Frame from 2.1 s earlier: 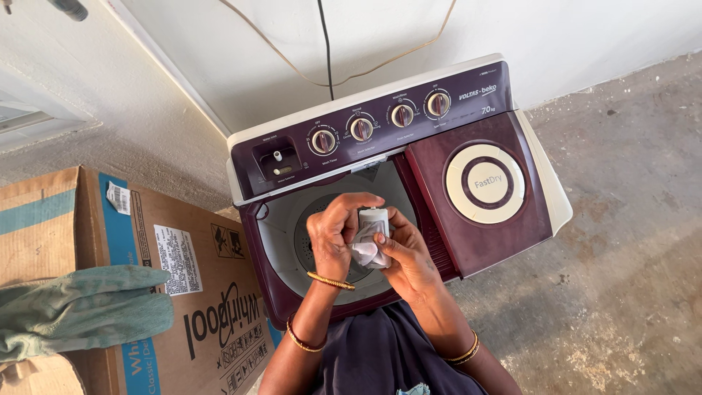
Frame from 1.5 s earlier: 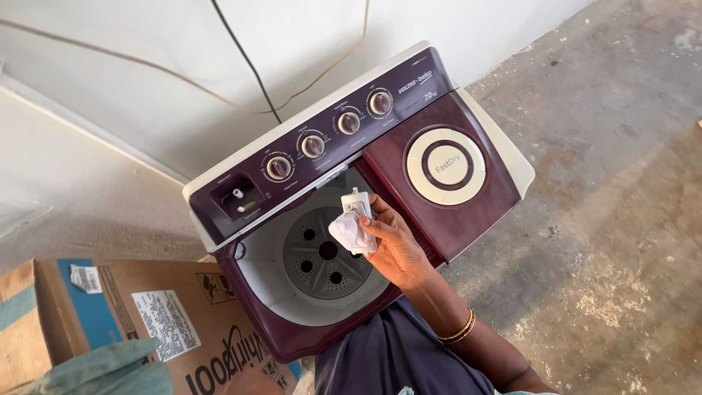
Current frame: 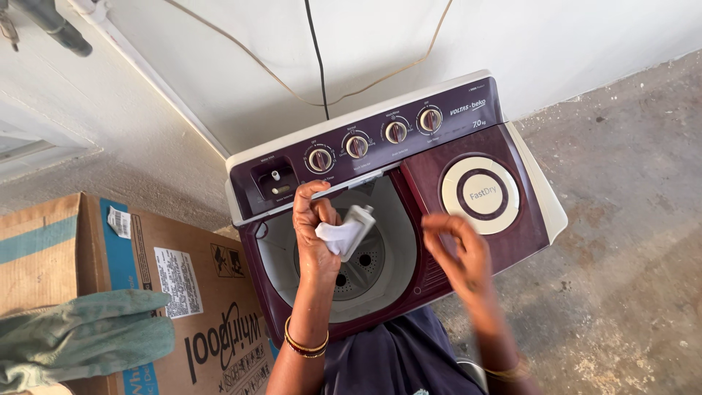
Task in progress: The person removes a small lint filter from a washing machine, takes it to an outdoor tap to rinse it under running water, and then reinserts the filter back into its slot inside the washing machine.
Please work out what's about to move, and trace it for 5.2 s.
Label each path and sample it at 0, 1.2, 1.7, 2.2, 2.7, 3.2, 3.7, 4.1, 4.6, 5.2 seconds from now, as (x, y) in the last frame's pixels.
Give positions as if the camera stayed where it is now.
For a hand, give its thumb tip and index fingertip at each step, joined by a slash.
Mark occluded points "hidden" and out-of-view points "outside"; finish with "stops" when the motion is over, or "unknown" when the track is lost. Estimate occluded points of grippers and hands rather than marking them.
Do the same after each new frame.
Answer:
white mesh lint filter: (347, 233) (402, 230) (415, 243) (407, 276) (398, 255) (390, 265) (386, 260) (388, 261) (385, 255) (380, 261)
left hand: (305, 210)/(325, 190) (363, 210)/(410, 174) (421, 211)/(437, 191) (407, 217)/(409, 211) (421, 240)/(425, 214) (420, 253)/(412, 230) (419, 249)/(406, 235) (415, 249)/(410, 224) (412, 241)/(402, 230) (360, 232)/(367, 210)
right hand: (424, 242)/(427, 224) (478, 391)/(462, 368) (447, 296)/(445, 272) (410, 271)/(424, 268) (399, 278)/(400, 273) (396, 266)/(395, 267) (403, 267)/(397, 267) (395, 266)/(391, 266) (388, 268)/(389, 266) (377, 267)/(383, 248)

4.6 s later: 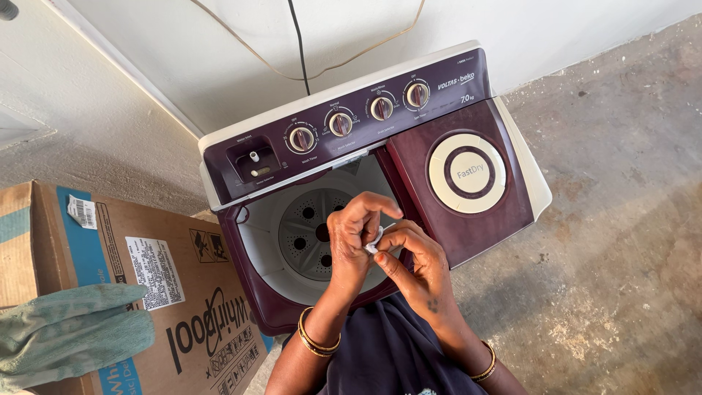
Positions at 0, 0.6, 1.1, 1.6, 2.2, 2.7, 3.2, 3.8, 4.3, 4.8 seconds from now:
white mesh lint filter: (375, 240) (370, 248) (376, 251) (378, 267) (415, 231) (406, 222) (374, 223) (374, 225) (389, 211) (386, 234)
left hand: (403, 226)/(393, 214) (349, 217)/(355, 194) (319, 216)/(351, 172) (399, 220)/(398, 202) (365, 236)/(376, 214) (350, 250)/(375, 233) (332, 239)/(352, 231) (328, 239)/(360, 224) (341, 269)/(363, 185) (366, 231)/(386, 205)
right hand: (378, 254)/(379, 252) (367, 254)/(373, 234) (384, 245)/(393, 242) (390, 246)/(389, 241) (460, 205)/(456, 199) (468, 225)/(468, 223) (427, 234)/(431, 226) (420, 232)/(424, 229) (387, 244)/(412, 214) (396, 229)/(397, 210)

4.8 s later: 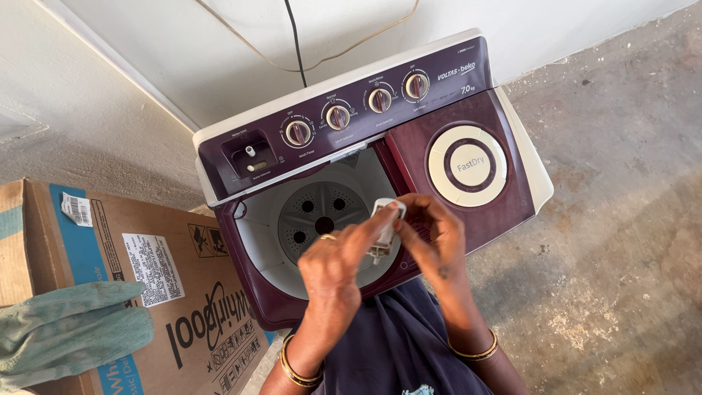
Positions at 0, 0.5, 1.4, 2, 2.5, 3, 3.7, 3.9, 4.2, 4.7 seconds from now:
white mesh lint filter: (384, 228) (391, 235) (381, 244) (377, 249) (375, 237) (402, 216) (568, 239) (470, 159) (518, 201) (481, 119)
left hand: (362, 226)/(383, 199) (384, 249)/(387, 240) (376, 248)/(362, 251) (370, 253)/(355, 256) (395, 230)/(387, 218) (324, 230)/(362, 170) (287, 200)/(301, 153) (301, 189)/(320, 150) (305, 199)/(341, 157) (338, 181)/(374, 153)
right hand: (394, 223)/(395, 204) (412, 223)/(417, 203) (398, 231)/(392, 224) (421, 226)/(418, 223) (383, 263)/(394, 237) (414, 223)/(409, 217) (490, 188)/(491, 185) (478, 172)/(481, 164) (488, 161)/(489, 156) (481, 133)/(489, 125)

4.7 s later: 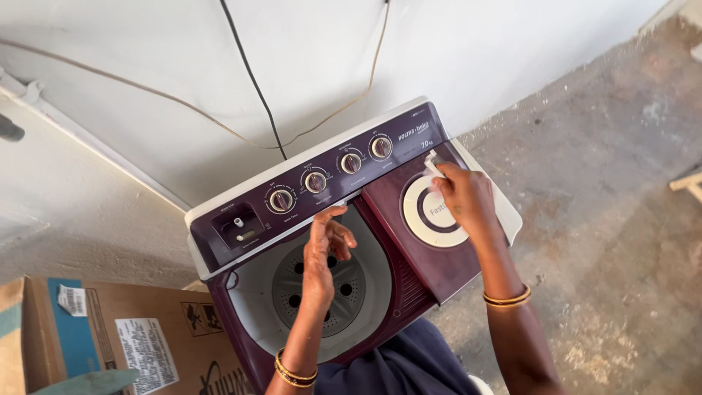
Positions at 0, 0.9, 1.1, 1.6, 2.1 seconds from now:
white mesh lint filter: (434, 169) (386, 237) (388, 234) (394, 233) (352, 224)
left hand: (312, 242)/(344, 212) (343, 247)/(339, 211) (333, 233)/(340, 206) (350, 265)/(375, 259) (328, 250)/(363, 251)
right hand: (436, 181)/(442, 173) (396, 222)/(384, 221) (396, 232)/(391, 227) (402, 217)/(402, 212) (370, 266)/(373, 259)

